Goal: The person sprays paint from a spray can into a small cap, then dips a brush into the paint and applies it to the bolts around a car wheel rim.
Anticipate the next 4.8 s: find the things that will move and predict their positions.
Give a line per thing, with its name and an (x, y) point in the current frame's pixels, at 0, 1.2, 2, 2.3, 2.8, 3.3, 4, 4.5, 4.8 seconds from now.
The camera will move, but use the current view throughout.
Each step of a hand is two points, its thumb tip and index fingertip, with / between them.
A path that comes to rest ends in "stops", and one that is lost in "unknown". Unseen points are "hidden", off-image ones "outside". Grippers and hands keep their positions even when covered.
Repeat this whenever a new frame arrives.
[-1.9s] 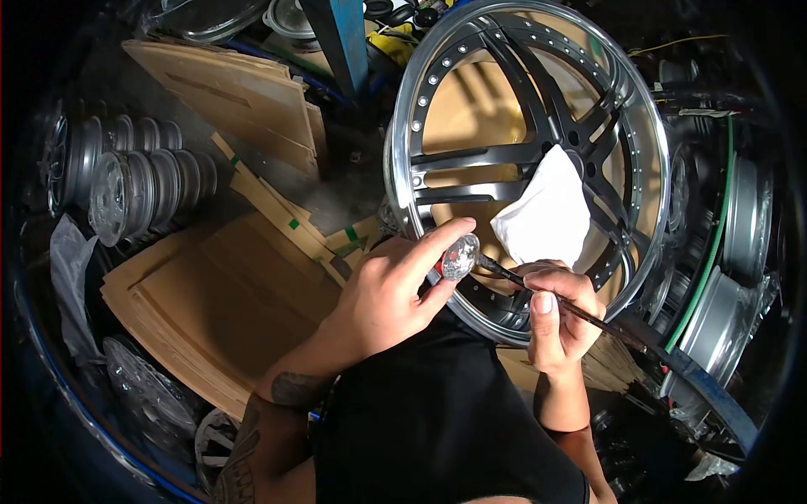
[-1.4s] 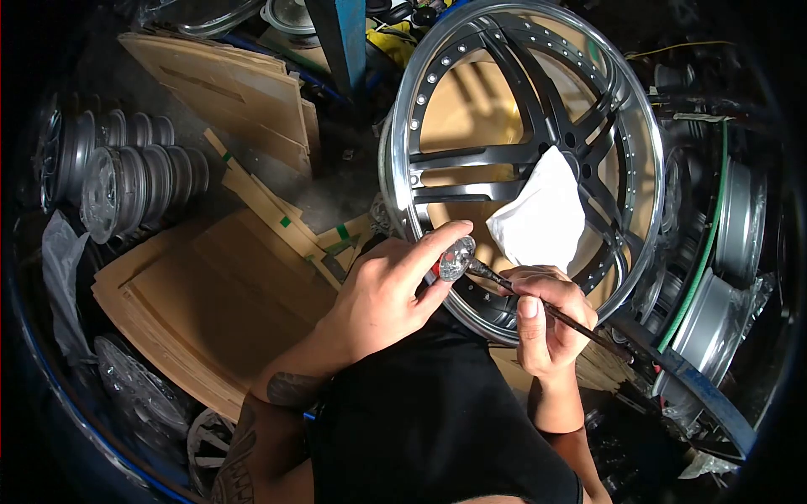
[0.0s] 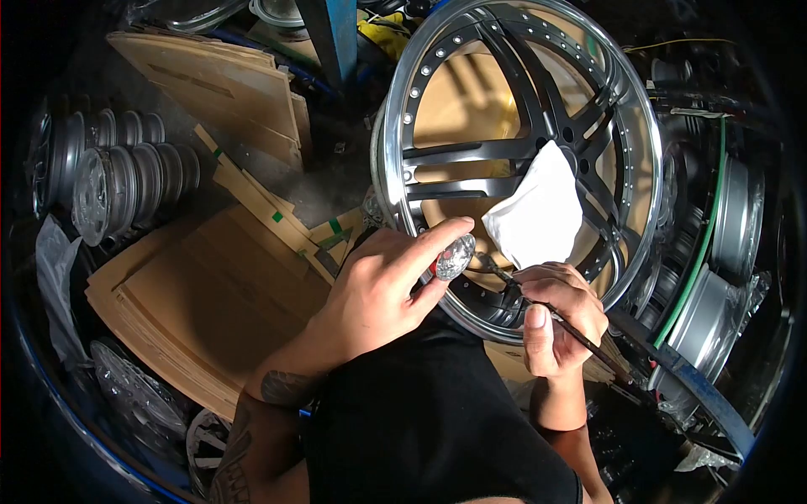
small round cap of silver paint: (453, 257) (451, 262) (450, 272) (450, 270) (450, 271) (446, 269) (339, 231) (321, 226) (329, 225)
thin dark-handled paintbrush: (555, 316) (549, 334) (569, 286) (571, 292) (562, 318) (563, 280) (499, 227) (489, 225) (488, 223)
left hand: (436, 277)/(460, 224) (430, 282)/(458, 227) (443, 297)/(467, 232) (439, 295)/(465, 231) (438, 292)/(466, 233) (429, 291)/(451, 236) (362, 249)/(325, 187) (341, 242)/(306, 192) (347, 239)/(313, 191)
right hand: (523, 302)/(529, 290) (515, 313)/(522, 303) (575, 284)/(562, 272) (568, 291)/(558, 278) (534, 308)/(535, 297) (575, 274)/(558, 263) (477, 235)/(476, 227) (471, 233)/(468, 224) (470, 231)/(468, 222)

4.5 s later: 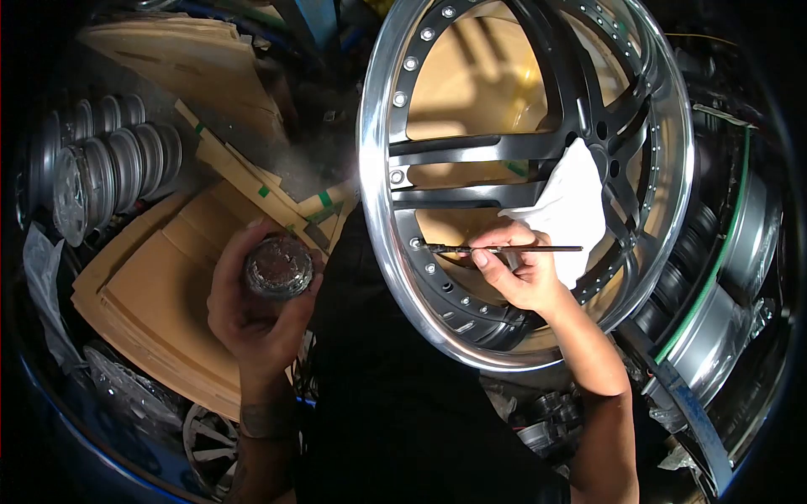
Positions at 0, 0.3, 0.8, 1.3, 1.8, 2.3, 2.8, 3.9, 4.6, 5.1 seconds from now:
small round cap of silver paint: (279, 267) (288, 265) (296, 257) (301, 252) (299, 250) (301, 248) (299, 247) (296, 244) (290, 242) (292, 236)
thin dark-handled paintbrush: (501, 248) (500, 245) (499, 246) (499, 244) (499, 243) (499, 243) (501, 244) (502, 243) (510, 239) (528, 221)
left hand: (308, 282)/(255, 222) (315, 279)/(263, 220) (324, 276)/(276, 213) (325, 271)/(281, 209) (320, 268)/(279, 205) (322, 266)/(282, 205) (323, 266)/(281, 204) (322, 261)/(281, 201) (320, 260)/(271, 199) (320, 256)/(274, 196)
right hand: (476, 257)/(474, 245) (475, 253)/(474, 242) (473, 255)/(471, 243) (475, 252)/(472, 243) (473, 251)/(471, 241) (472, 251)/(471, 241) (475, 253)/(474, 243) (476, 251)/(476, 243) (490, 247)/(488, 238) (506, 222)/(508, 213)

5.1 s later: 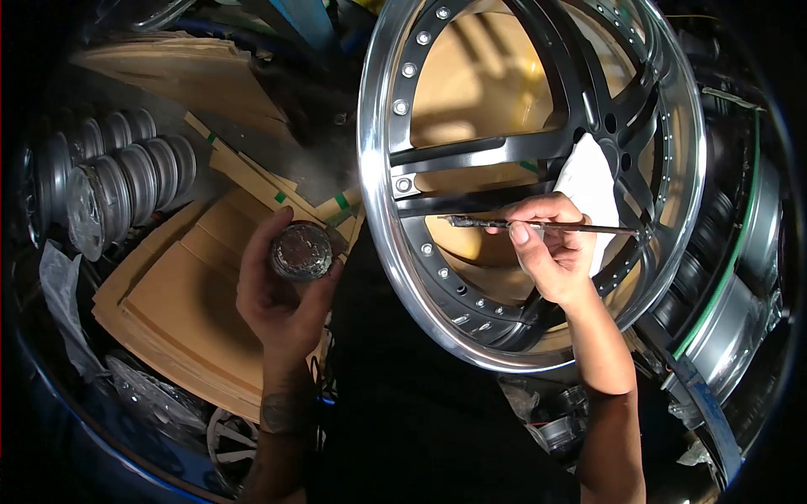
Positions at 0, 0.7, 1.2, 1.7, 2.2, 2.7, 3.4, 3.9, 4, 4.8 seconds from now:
thin dark-handled paintbrush: (535, 226) (497, 189) (498, 191) (497, 185) stops
left hand: (330, 268)/(282, 213) (331, 257)/(281, 198) (334, 257)/(284, 200) (333, 257)/(284, 202) (330, 257)/(283, 202) (331, 255)/(286, 201) (332, 255)/(286, 202) (328, 250)/(279, 196) (333, 254)/(286, 200) (329, 251)/(278, 198)
right hand: (512, 227)/(514, 218) (461, 197)/(458, 187) (460, 201)/(456, 188) (456, 190)/(457, 185) stops

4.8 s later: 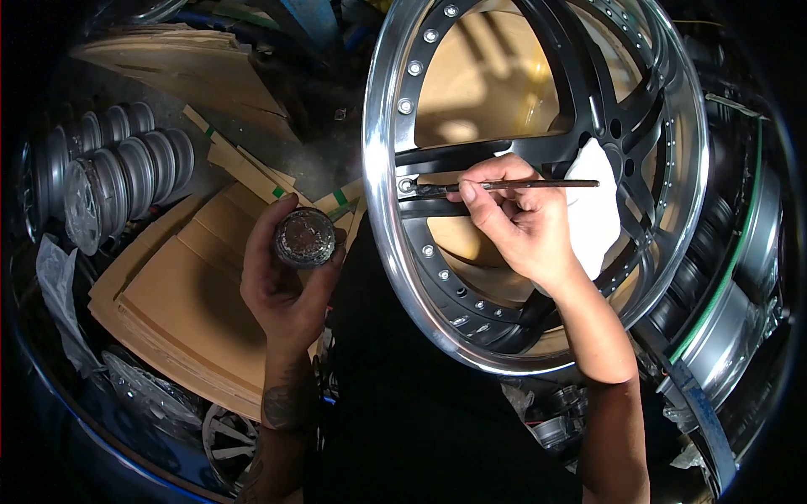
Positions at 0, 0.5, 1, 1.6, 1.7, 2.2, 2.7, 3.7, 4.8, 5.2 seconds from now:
small round cap of silver paint: (305, 238) (304, 239) (305, 240) (303, 241) (301, 240) (269, 234) (318, 363) (284, 63) (268, 56) (269, 75)
thin dark-handled paintbrush: (504, 185) (506, 184) (506, 183) (518, 169) (544, 162) (673, 292) (668, 352) (693, 226) (502, 113) (527, 155)
left hand: (330, 251)/(278, 197) (331, 253)/(281, 198) (333, 255)/(282, 197) (334, 258)/(286, 200) (335, 259)/(286, 197) (325, 270)/(248, 164) (378, 369)/(305, 306) (325, 109)/(303, 7) (289, 91)/outside (292, 111)/(274, 8)
right hand: (466, 192)/(463, 187) (470, 192)/(464, 187) (470, 191)/(465, 185) (491, 174)/(487, 165) (529, 164)/(521, 157) (680, 288)/(672, 275) (674, 351)/(672, 338) (683, 209)/(672, 170) (387, 89)/(399, 50) (416, 128)/(434, 88)

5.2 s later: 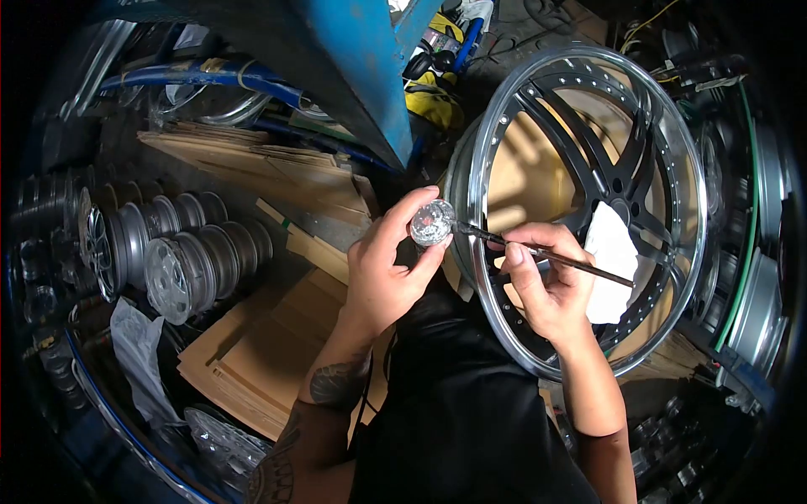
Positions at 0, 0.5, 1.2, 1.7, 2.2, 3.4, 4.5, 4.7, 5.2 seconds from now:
small round cap of silver paint: (431, 223) (429, 222) (403, 217) (416, 209) (415, 203) (413, 196) (407, 195) stops
thin dark-handled paintbrush: (542, 253) (547, 243) (595, 199) (559, 185) (540, 198) stops
left hand: (442, 239)/(429, 189) (442, 240)/(428, 189) (430, 235)/(400, 184) (441, 228)/(414, 184) (439, 220)/(412, 177) (437, 213)/(409, 172) (429, 209)/(406, 170) (430, 206)/(406, 168) (426, 205)/(400, 165)
right hand: (506, 251)/(508, 234) (523, 241)/(519, 228) (602, 194)/(587, 190) (539, 189)/(534, 184) (522, 206)/(518, 204) stops

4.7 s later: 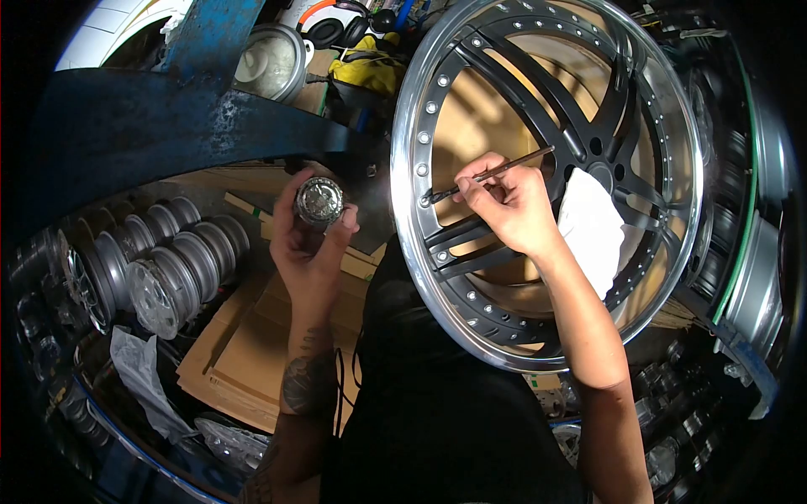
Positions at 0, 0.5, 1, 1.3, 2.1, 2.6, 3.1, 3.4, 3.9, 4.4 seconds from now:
small round cap of silver paint: (319, 202) (313, 201) (312, 202) (315, 202) (318, 206) (361, 220) (362, 227) (361, 226) (360, 223) (341, 220)
thin dark-handled paintbrush: (490, 173) (494, 171) (493, 172) (491, 173) (519, 160) (515, 233) (505, 242) (506, 238) (517, 219) (515, 160)
left hand: (347, 213)/(313, 172) (343, 212)/(306, 171) (342, 213)/(305, 171) (343, 214)/(308, 171) (352, 222)/(312, 175) (381, 237)/(353, 186) (371, 238)/(350, 192) (371, 238)/(348, 188) (377, 238)/(350, 187) (368, 237)/(330, 184)
right hand: (465, 187)/(461, 187) (473, 185)/(468, 182) (475, 187)/(469, 183) (465, 187)/(462, 187) (503, 160)/(494, 157) (469, 234)/(467, 216) (456, 240)/(452, 225) (461, 238)/(460, 221) (486, 216)/(483, 199) (489, 159)/(485, 156)

